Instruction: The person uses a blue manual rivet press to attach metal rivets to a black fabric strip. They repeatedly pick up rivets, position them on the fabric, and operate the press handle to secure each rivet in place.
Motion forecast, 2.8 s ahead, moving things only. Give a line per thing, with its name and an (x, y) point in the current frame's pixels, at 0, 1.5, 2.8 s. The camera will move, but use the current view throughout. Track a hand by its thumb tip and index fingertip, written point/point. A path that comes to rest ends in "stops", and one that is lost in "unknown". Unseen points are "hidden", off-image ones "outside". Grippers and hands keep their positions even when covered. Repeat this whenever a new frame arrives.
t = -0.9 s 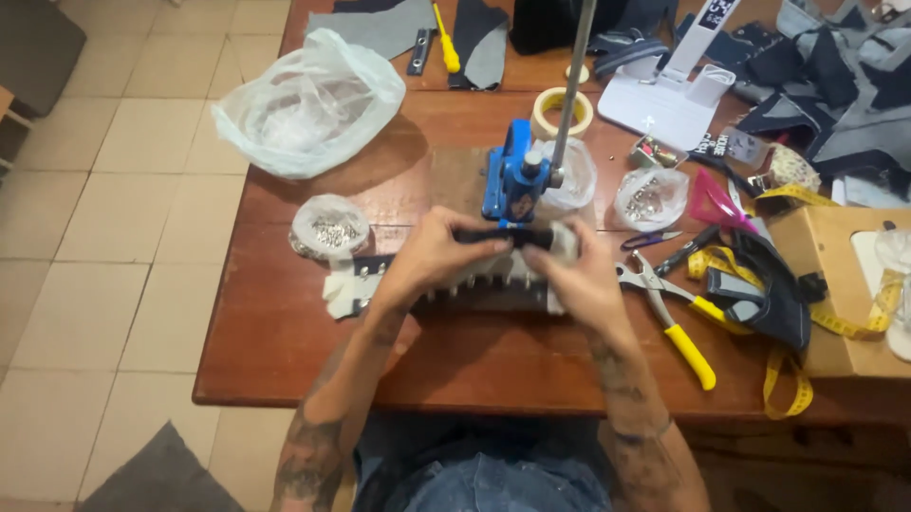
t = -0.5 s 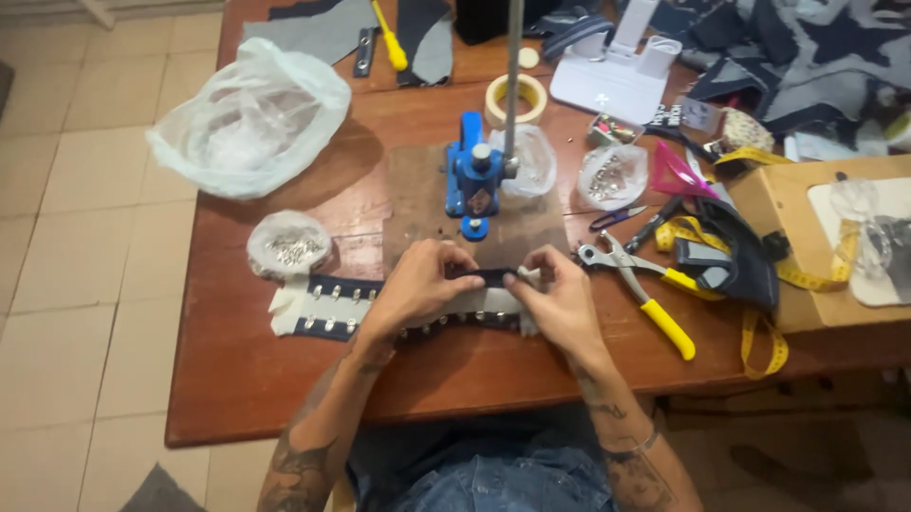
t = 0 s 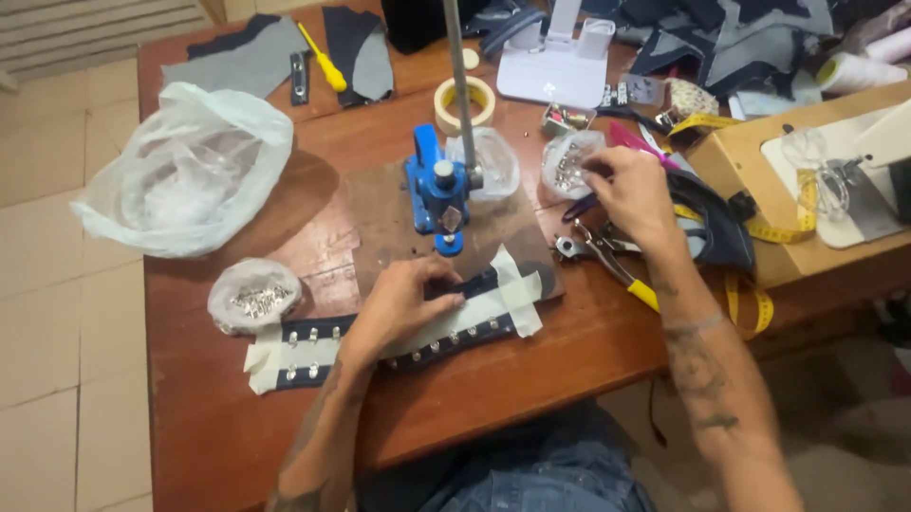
right hand: (582, 177)/(579, 168) (477, 160)/(475, 153) (485, 158)/(472, 165)

